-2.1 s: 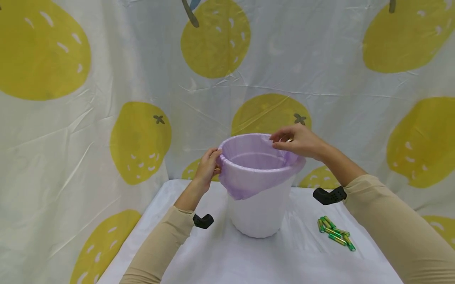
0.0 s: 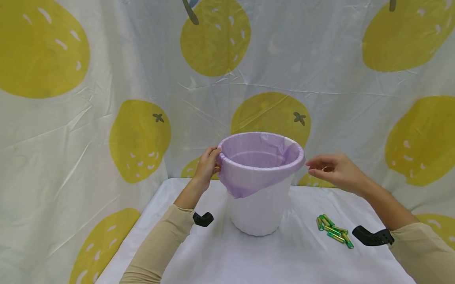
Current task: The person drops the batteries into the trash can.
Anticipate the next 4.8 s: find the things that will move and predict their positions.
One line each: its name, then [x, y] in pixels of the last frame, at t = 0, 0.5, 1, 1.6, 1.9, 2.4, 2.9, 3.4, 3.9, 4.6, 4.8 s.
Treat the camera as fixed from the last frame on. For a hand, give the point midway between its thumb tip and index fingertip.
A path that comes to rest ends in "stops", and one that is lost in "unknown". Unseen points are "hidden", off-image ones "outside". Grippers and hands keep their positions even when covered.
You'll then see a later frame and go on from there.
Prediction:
green and gold battery: [336, 237] [336, 237] [336, 237] [336, 237] [336, 237] [336, 237] [334, 240] [334, 233] [335, 214] [327, 173] [322, 159]
right hand: [314, 171] [321, 187] [323, 205] [328, 221] [334, 228] [337, 235] [337, 239] [336, 233] [337, 215] [332, 176] [328, 163]

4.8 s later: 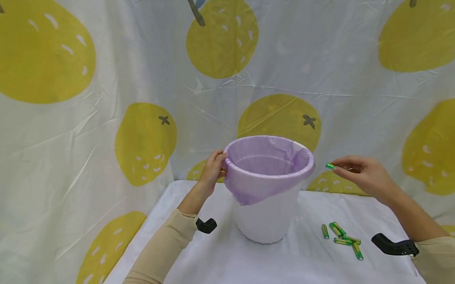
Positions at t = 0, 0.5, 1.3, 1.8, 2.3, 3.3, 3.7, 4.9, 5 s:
green and gold battery: [334, 168] [315, 146] [284, 141] hidden hidden hidden hidden hidden hidden
right hand: [340, 170] [322, 148] [287, 143] [277, 141] [282, 144] [306, 149] [316, 152] [337, 181] [338, 187]

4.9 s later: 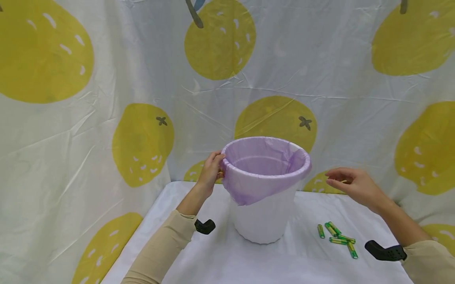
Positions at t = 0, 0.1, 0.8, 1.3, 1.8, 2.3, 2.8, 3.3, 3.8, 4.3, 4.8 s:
green and gold battery: [338, 241] [338, 241] [338, 241] [338, 241] [338, 241] [338, 241] [337, 241] [337, 240] [337, 233] [336, 223] [337, 210]
right hand: [333, 181] [334, 186] [336, 208] [336, 219] [339, 228] [341, 237] [339, 241] [336, 242] [336, 235] [334, 224] [336, 211]

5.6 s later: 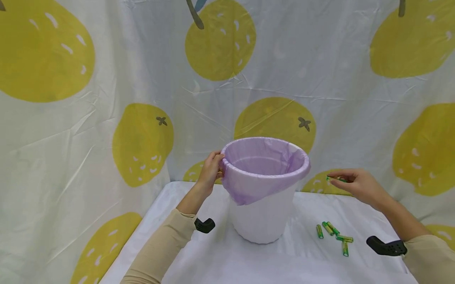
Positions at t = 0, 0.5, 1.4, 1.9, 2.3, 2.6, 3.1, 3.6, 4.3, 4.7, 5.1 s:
green and gold battery: [335, 180] [323, 157] [296, 144] [278, 140] hidden hidden hidden hidden hidden hidden hidden
right hand: [337, 181] [326, 158] [299, 145] [281, 141] [279, 135] [282, 139] [288, 144] [298, 146] [313, 152] [323, 156] [328, 165]

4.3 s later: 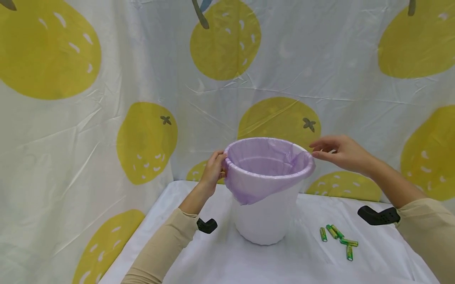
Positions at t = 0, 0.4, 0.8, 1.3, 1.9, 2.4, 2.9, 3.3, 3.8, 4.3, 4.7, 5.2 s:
green and gold battery: [349, 242] [349, 242] [349, 242] [349, 242] [349, 242] [349, 242] [349, 242] [348, 241] [347, 241] [350, 234] [349, 226] [351, 220]
right hand: [317, 153] [328, 157] [333, 166] [340, 183] [342, 209] [343, 221] [353, 237] [352, 241] [351, 242] [353, 234] [353, 226] [355, 220]

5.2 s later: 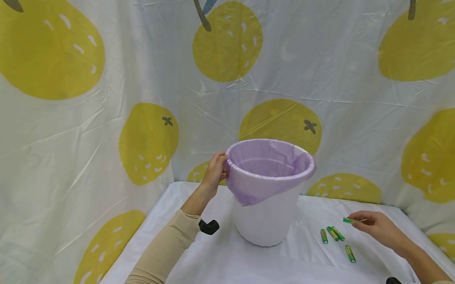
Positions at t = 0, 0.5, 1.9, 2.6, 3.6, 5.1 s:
green and gold battery: [352, 222] [351, 214] [339, 174] [318, 151] [282, 142] hidden
right hand: [356, 222] [355, 215] [345, 175] [323, 153] [286, 142] [302, 149]

